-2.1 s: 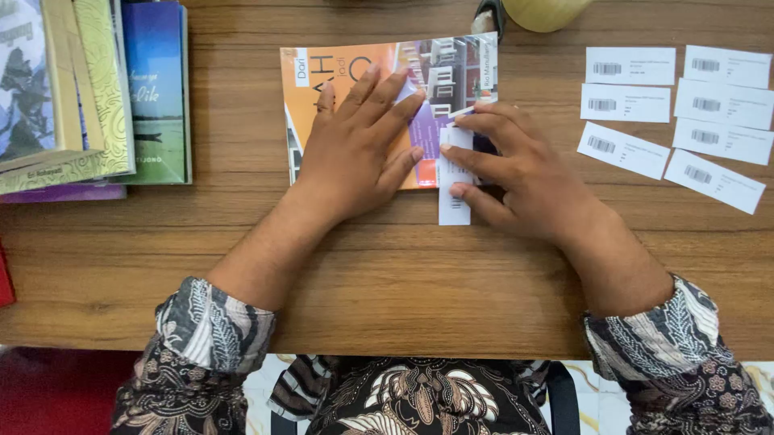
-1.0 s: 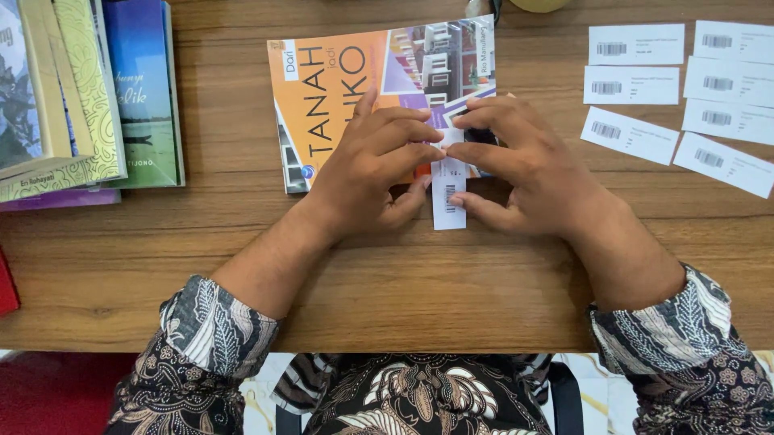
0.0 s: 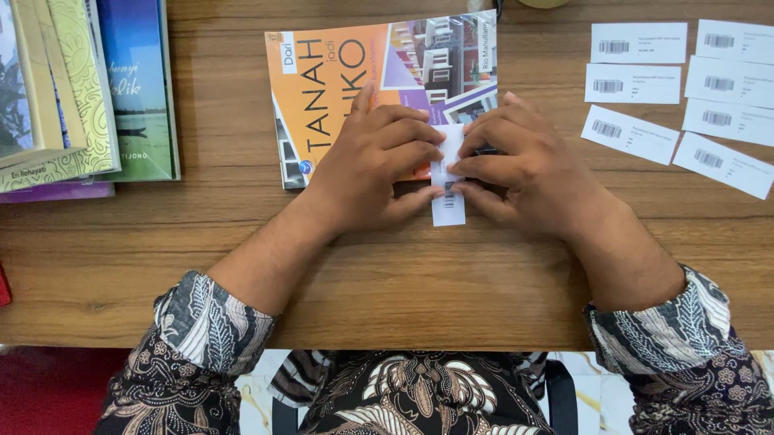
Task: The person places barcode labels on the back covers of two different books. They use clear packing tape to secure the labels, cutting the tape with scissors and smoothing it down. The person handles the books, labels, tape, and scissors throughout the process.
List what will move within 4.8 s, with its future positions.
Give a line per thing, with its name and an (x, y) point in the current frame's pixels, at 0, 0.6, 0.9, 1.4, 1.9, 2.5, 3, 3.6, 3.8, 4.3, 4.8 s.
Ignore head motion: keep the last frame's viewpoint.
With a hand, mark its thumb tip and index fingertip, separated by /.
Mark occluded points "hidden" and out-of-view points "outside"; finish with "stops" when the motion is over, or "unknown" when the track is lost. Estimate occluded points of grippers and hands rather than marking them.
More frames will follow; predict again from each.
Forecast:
left hand: (442, 192)/(437, 158) (439, 187)/(430, 161) (446, 182)/(427, 167) (440, 190)/(427, 168) (441, 189)/(427, 169) (442, 190)/(430, 163) (443, 194)/(448, 124) (444, 187)/(450, 138) (442, 188)/(452, 141) (447, 187)/(442, 178) (449, 181)/(433, 179)
right hand: (451, 185)/(454, 174) (459, 180)/(450, 170) (447, 176)/(454, 177) (455, 179)/(470, 151) (462, 172)/(466, 178) (457, 182)/(475, 188) (450, 175)/(453, 149) (450, 178)/(454, 157) (457, 179)/(454, 158) (457, 179)/(456, 158) (446, 181)/(453, 152)

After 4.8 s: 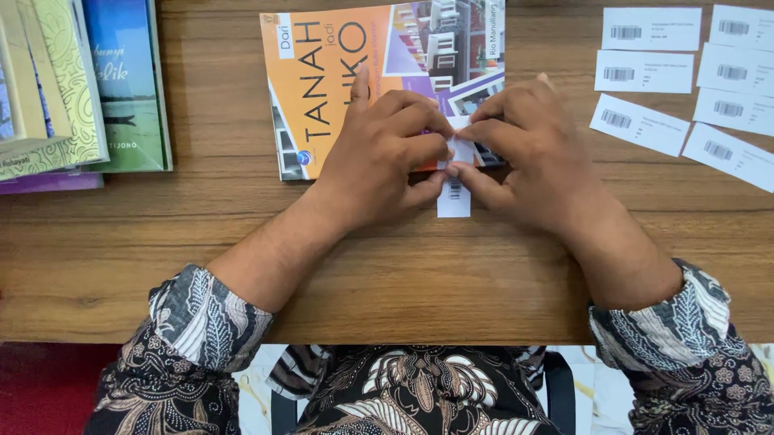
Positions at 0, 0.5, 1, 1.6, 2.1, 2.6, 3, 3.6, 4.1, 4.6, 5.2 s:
white barcode label: (455, 167) (453, 166) (463, 164) (458, 166) (462, 169) (458, 171) (457, 171) (454, 172) (452, 174) (457, 171) (464, 262)
left hand: (453, 165)/(436, 162) (444, 170)/(431, 160) (452, 164)/(452, 145) (449, 165)/(450, 143) (443, 182)/(451, 152) (440, 181)/(461, 116) (441, 182)/(459, 122) (446, 182)/(459, 127) (444, 178)/(460, 129) (438, 175)/(459, 125) (446, 61)/outside
right hand: (450, 165)/(458, 134) (466, 163)/(474, 169) (466, 165)/(479, 173) (468, 166)/(471, 170) (470, 172)/(472, 164) (453, 175)/(460, 161) (451, 174)/(456, 158) (447, 185)/(455, 152) (455, 175)/(457, 152) (460, 173)/(463, 148) (502, 30)/outside

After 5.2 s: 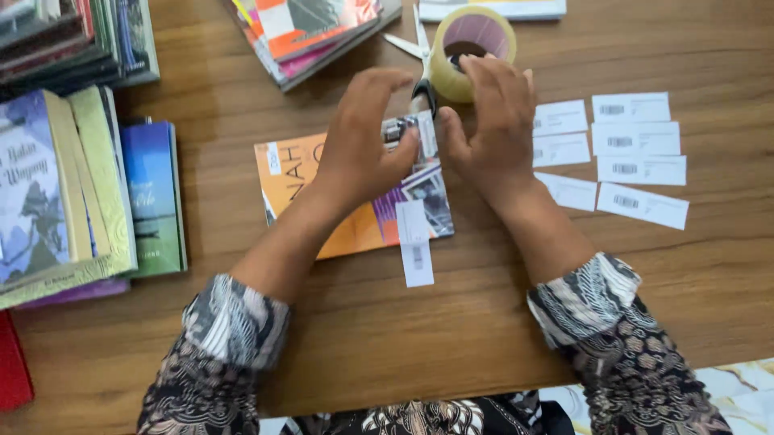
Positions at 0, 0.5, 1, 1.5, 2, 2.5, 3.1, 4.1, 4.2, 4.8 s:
roll of clear packing tape: (473, 53) (508, 37) (426, 154) (407, 201) (439, 230) (466, 282) (455, 273) (431, 274) (431, 295) (445, 324)
left hand: (409, 130)/(411, 82) (448, 83)/(420, 27) (442, 213)/(339, 76) (423, 261)/(285, 122) (449, 296)/(404, 226) (455, 301)/(450, 228) (441, 276)/(441, 273) (405, 225)/(408, 211) (408, 249)/(413, 214) (426, 233)/(417, 239)
right hand: (445, 110)/(462, 61) (492, 87)/(499, 60) (445, 202)/(438, 183) (441, 229)/(430, 216) (461, 193)/(473, 156) (452, 231)/(448, 202) (435, 229)/(437, 202) (430, 339)/(453, 290) (420, 366)/(448, 316) (451, 365)/(456, 355)

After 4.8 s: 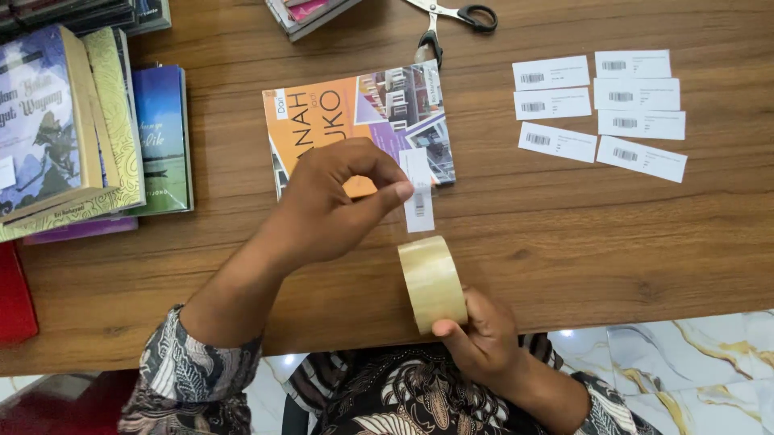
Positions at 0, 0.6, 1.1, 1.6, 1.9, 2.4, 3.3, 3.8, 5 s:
roll of clear packing tape: (433, 285) (445, 308) (441, 314) (442, 306) (437, 313) (440, 310) (445, 312) stops
left hand: (409, 186)/(399, 193) (414, 132)/(406, 147) (410, 145)/(402, 149) (412, 149)/(401, 149) (412, 153)/(402, 154) (415, 153)/(398, 157) stops
right hand: (440, 327)/(447, 320) (449, 333)/(464, 339) (441, 359)/(448, 351) (444, 343)/(447, 340) (437, 354)/(450, 349) (442, 348)/(449, 345) (448, 344)/(460, 348) stops

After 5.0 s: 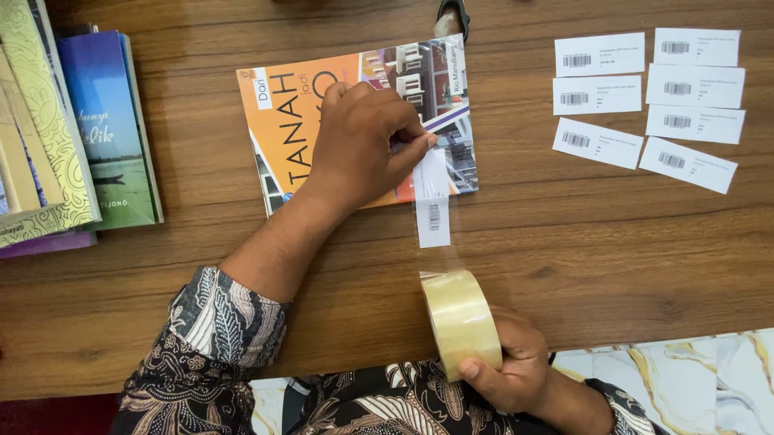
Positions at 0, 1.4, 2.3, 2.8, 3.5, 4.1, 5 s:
orange paperback book (Dari Tanah jadi Ruko): (358, 127) (358, 127) (358, 127) (357, 122) (365, 111) (361, 106) (380, 140)
white barcode label: (432, 198) (432, 198) (432, 198) (431, 191) (439, 161) (432, 158) (456, 168)
roll of clear packing tape: (461, 325) (458, 341) (457, 336) (461, 317) (472, 292) (470, 288) (479, 280)
left hand: (432, 139)/(407, 143) (396, 226)/(442, 156) (404, 214)/(449, 163) (410, 195)/(439, 151) (394, 168)/(424, 131) (391, 158)/(430, 130) (393, 162)/(457, 143)
right hand: (465, 361)/(476, 363) (461, 382)/(473, 380) (460, 376)/(474, 375) (466, 350)/(472, 353) (479, 325)/(483, 329) (476, 325)/(472, 321) (480, 297)/(510, 184)

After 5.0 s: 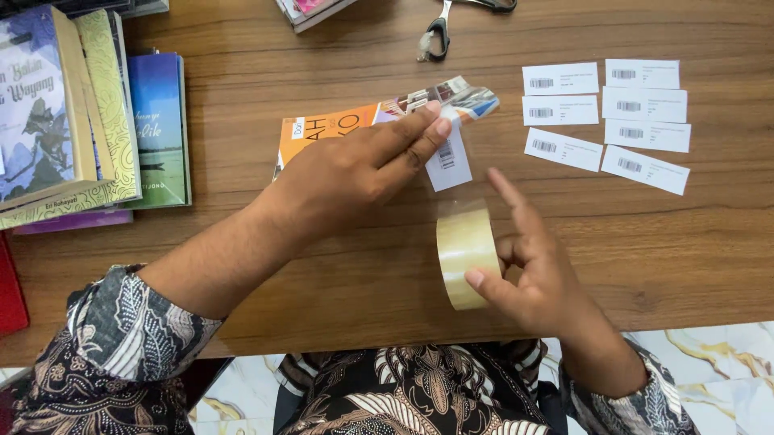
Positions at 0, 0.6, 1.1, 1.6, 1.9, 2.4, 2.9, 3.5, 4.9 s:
orange paperback book (Dari Tanah jadi Ruko): (381, 139) (393, 155) (384, 253) (373, 267) (381, 263) (387, 261) (391, 261) (391, 264) (396, 229)
white barcode label: (445, 152) (443, 153) (451, 193) (408, 206) (414, 199) (413, 200) (415, 202) (414, 207) (375, 148)
roll of clear packing tape: (468, 259) (480, 263) (510, 327) (457, 297) (459, 288) (457, 284) (459, 283) (454, 294) (452, 193)
left hand: (391, 149)/(445, 128) (398, 162)/(442, 147) (395, 199)/(455, 171) (381, 216)/(409, 194) (378, 211)/(406, 186) (408, 262)/(414, 176) (414, 281)/(421, 180) (413, 275)/(431, 214) (394, 220)/(382, 157)
right hand: (469, 273)/(494, 172) (481, 283)/(471, 216) (541, 356)/(490, 264) (462, 292)/(428, 246) (467, 277)/(433, 226) (450, 330)/(455, 273) (463, 323)/(466, 319) (445, 352)/(453, 325) (458, 225)/(493, 181)

